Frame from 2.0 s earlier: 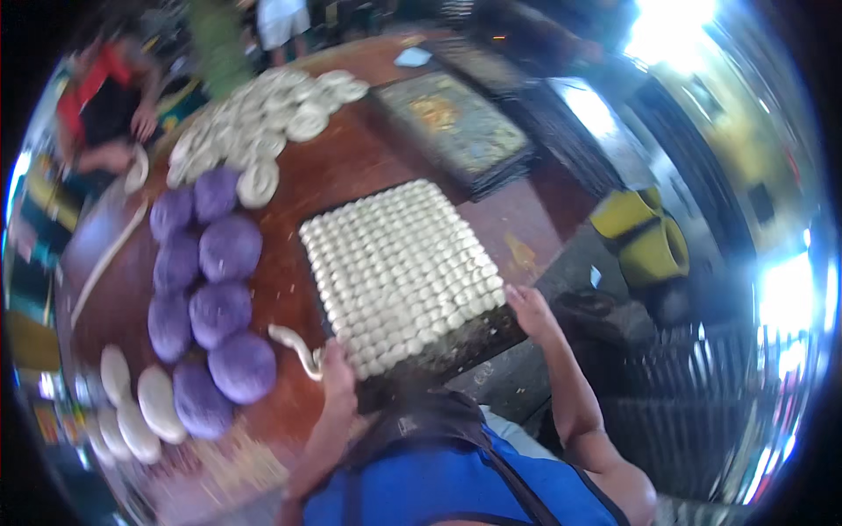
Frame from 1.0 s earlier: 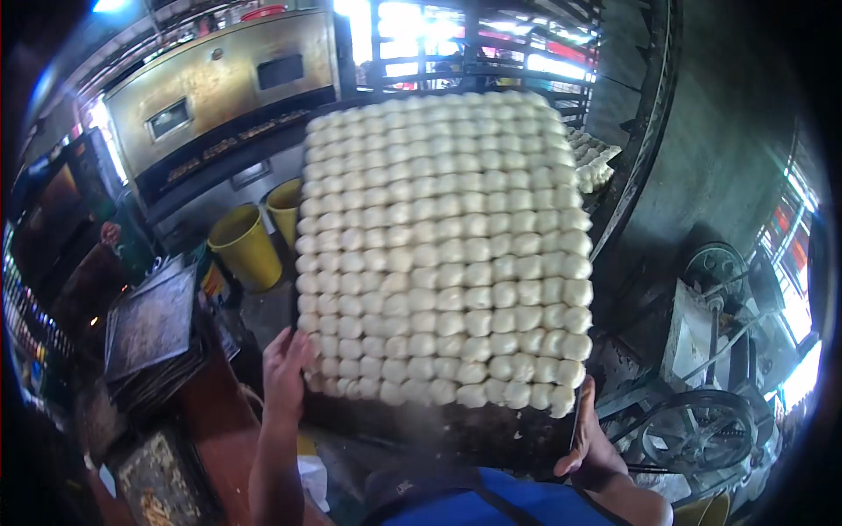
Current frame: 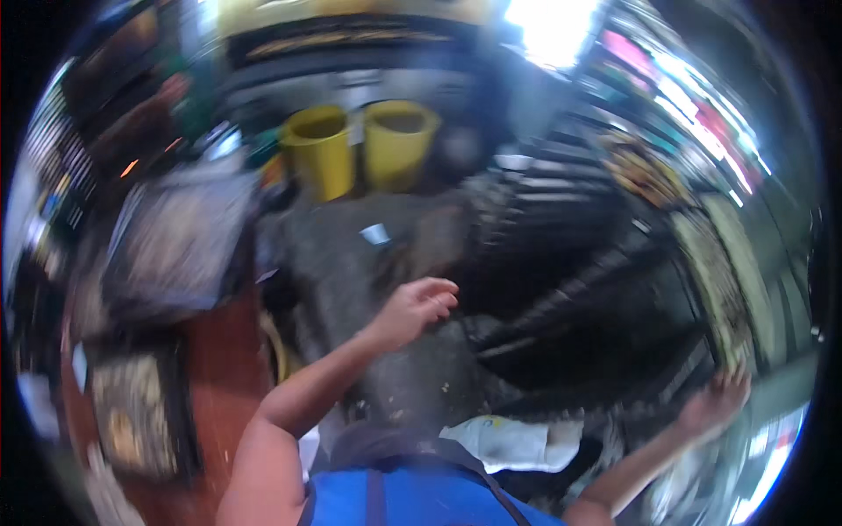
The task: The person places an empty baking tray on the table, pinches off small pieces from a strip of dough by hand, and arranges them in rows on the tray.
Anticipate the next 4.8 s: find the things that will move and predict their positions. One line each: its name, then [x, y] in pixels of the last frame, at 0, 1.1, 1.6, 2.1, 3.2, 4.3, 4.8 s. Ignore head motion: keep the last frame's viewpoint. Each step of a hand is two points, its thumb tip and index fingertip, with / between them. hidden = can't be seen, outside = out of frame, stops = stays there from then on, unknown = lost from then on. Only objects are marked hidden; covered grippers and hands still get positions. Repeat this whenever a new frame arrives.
empty dark baking tray: [184, 239] [187, 245] [179, 249] [175, 327] outside outside outside
left hand: [448, 298]/[454, 289] [221, 284]/[188, 279] [188, 310]/[194, 321] [230, 417]/[227, 418] outside outside outside
right hand: [739, 395]/[741, 376] [225, 167]/[227, 156] [224, 192]/[230, 186] [230, 209]/[224, 203] [253, 501]/[243, 489] outside outside

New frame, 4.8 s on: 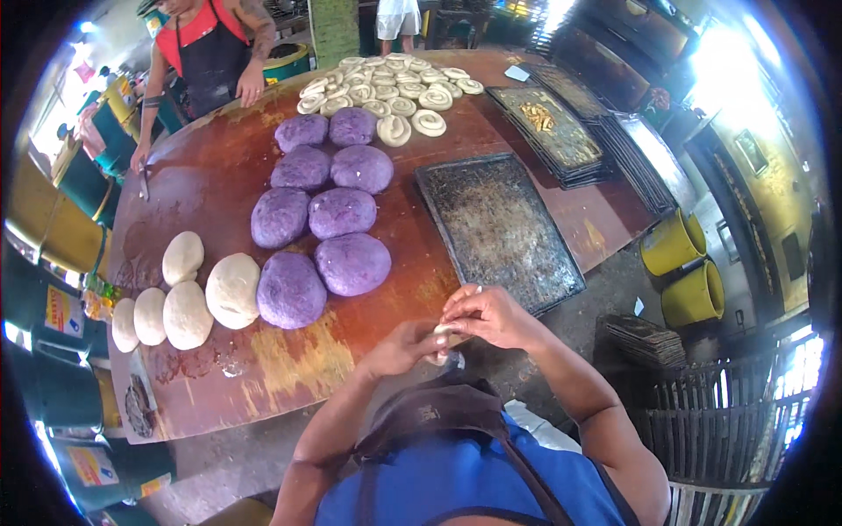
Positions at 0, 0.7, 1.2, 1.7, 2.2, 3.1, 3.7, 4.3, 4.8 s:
short strip of white dough: [443, 339] [385, 283] [420, 287] [434, 302] [413, 279] [433, 289] [423, 294] [445, 270] [368, 255]
small dough piece: hidden [437, 227] [426, 177] stops
small dough piece: hidden hidden hidden hidden [451, 229] [430, 186] stops
left hand: [446, 344]/[451, 338] [379, 257]/[385, 258] [424, 277]/[400, 253] [442, 280]/[444, 274] [413, 260]/[415, 253] [437, 269]/[437, 258] [412, 262]/[414, 261] [456, 292]/[458, 275] [397, 245]/[408, 243]
right hand: [455, 326]/[444, 312] [435, 225]/[443, 227] [444, 262]/[438, 238] [450, 270]/[441, 259] [437, 233]/[438, 232] [443, 280]/[437, 259] [431, 206]/[433, 202] [451, 280]/[447, 257] [453, 232]/[460, 232]

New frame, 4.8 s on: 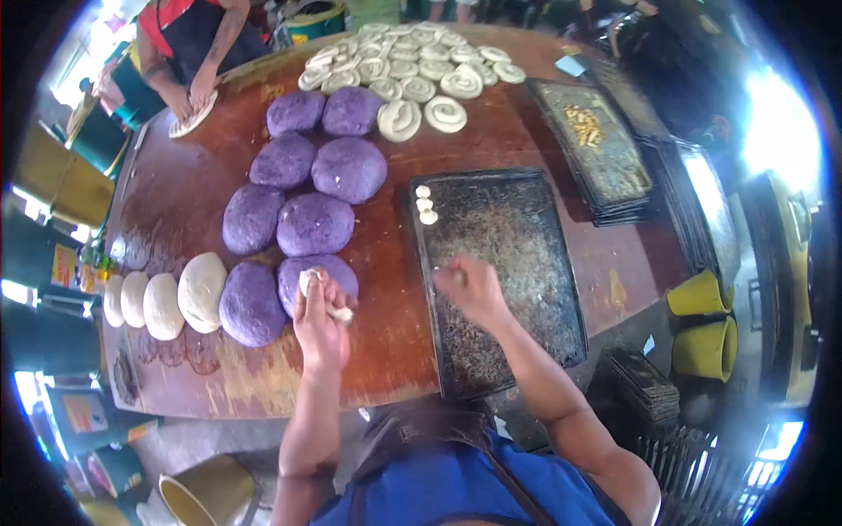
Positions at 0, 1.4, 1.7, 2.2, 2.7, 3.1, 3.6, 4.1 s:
short strip of white dough: [322, 297] [363, 326] [407, 379] [366, 358] [334, 341] [328, 358] [329, 361] hidden
left hand: [349, 301]/[362, 300] [373, 321]/[381, 321] [408, 363]/[406, 340] [423, 352]/[433, 344] [343, 343]/[353, 343] [327, 360]/[335, 359] [331, 366]/[331, 365] [332, 377]/[326, 369]
right hand: [432, 281]/[444, 279] [427, 245]/[436, 236] [415, 370]/[412, 344] [407, 331]/[420, 328] [436, 253]/[443, 246] [474, 319]/[483, 301] [487, 169]/[490, 159] [452, 112]/[462, 117]

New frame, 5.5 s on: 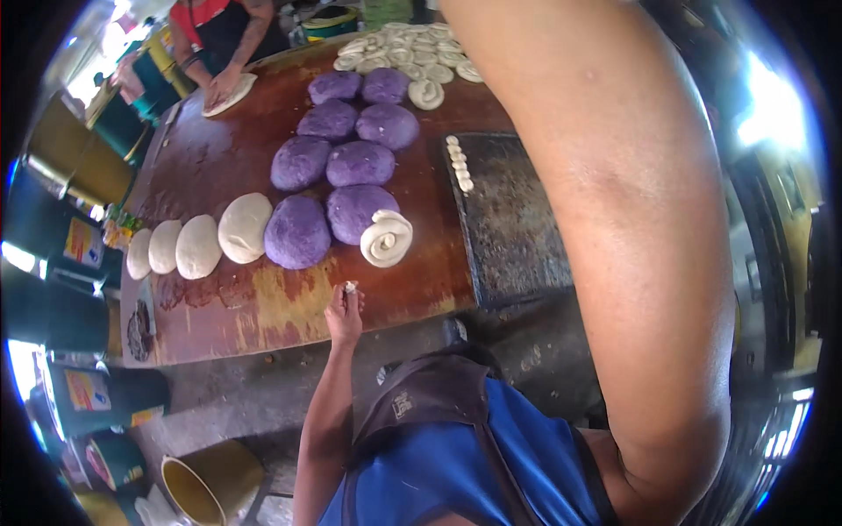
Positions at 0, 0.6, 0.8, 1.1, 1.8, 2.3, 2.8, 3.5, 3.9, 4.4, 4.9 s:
short strip of white dough: [350, 287] [331, 285] hidden hidden hidden hidden hidden hidden hidden hidden hidden
coiled strip of white dough: [387, 239] [387, 239] [379, 249] [381, 236] [391, 240] [361, 260] [347, 274] [433, 193] [395, 263] [358, 283] [403, 251]
left hand: [347, 290]/[352, 287] [337, 281]/[342, 280] [360, 262]/[355, 261] [346, 250]/[342, 248] [349, 287]/[348, 286] [412, 301]/[412, 279] [416, 279]/[426, 264] [434, 247]/[438, 258] [394, 263]/[389, 254] [435, 310]/[443, 310] [444, 255]/[449, 254]
right hand: outside [381, 212]/[405, 216] [378, 238]/[398, 241] [412, 225]/[415, 210] [443, 258]/[437, 247] [407, 304]/[403, 286] [421, 264]/[424, 248] [470, 210]/[470, 202] [454, 219]/[463, 197] [443, 300]/[441, 288] [448, 252]/[445, 233]

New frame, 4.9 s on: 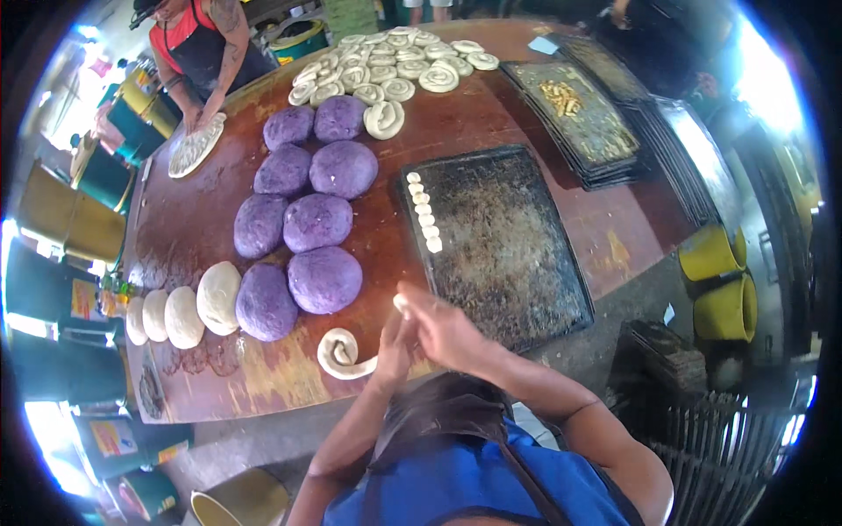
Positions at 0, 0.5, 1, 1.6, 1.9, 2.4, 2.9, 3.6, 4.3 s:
coiled strip of white dough: [343, 355] [346, 332] [337, 361] [337, 357] [349, 348] [340, 362] [339, 345] [355, 365] [367, 344]
left hand: [414, 316]/[422, 311] [340, 319]/[353, 319] [384, 369]/[377, 334] [394, 352]/[403, 345] [415, 348]/[419, 358] [401, 374]/[407, 353] [347, 322]/[354, 322] [417, 369]/[433, 363] [406, 347]/[411, 347]
right hand: [414, 321]/[407, 300] [442, 282]/[446, 281] [396, 372]/[406, 346] [404, 344]/[416, 340] [439, 272]/[443, 266] [398, 377]/[394, 356] [439, 327]/[447, 324] [418, 375]/[413, 353] [446, 295]/[455, 287]

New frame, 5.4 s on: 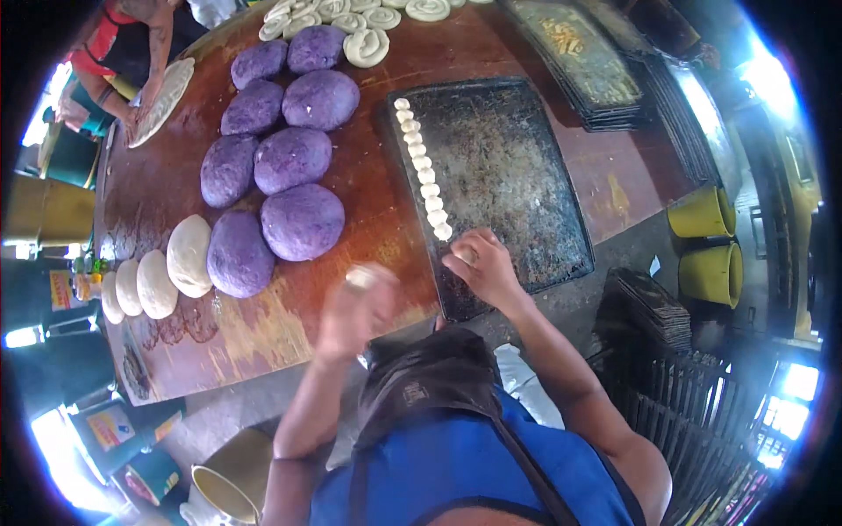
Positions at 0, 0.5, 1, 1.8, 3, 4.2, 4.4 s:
coiled strip of white dough: [359, 280] [361, 315] [358, 314] [357, 319] [362, 323] [333, 316] [358, 316]
left hand: [361, 273]/[376, 277] [415, 343]/[415, 295] [418, 317]/[431, 310] [413, 341]/[424, 323] [426, 346]/[433, 326] [284, 294]/[302, 275] [347, 309]/[320, 261]
right hand: [451, 265]/[458, 256] [411, 362]/[408, 336] [431, 302]/[442, 303] [416, 349]/[410, 332] [417, 354]/[420, 332] [348, 340]/[350, 309] [358, 333]/[364, 295]

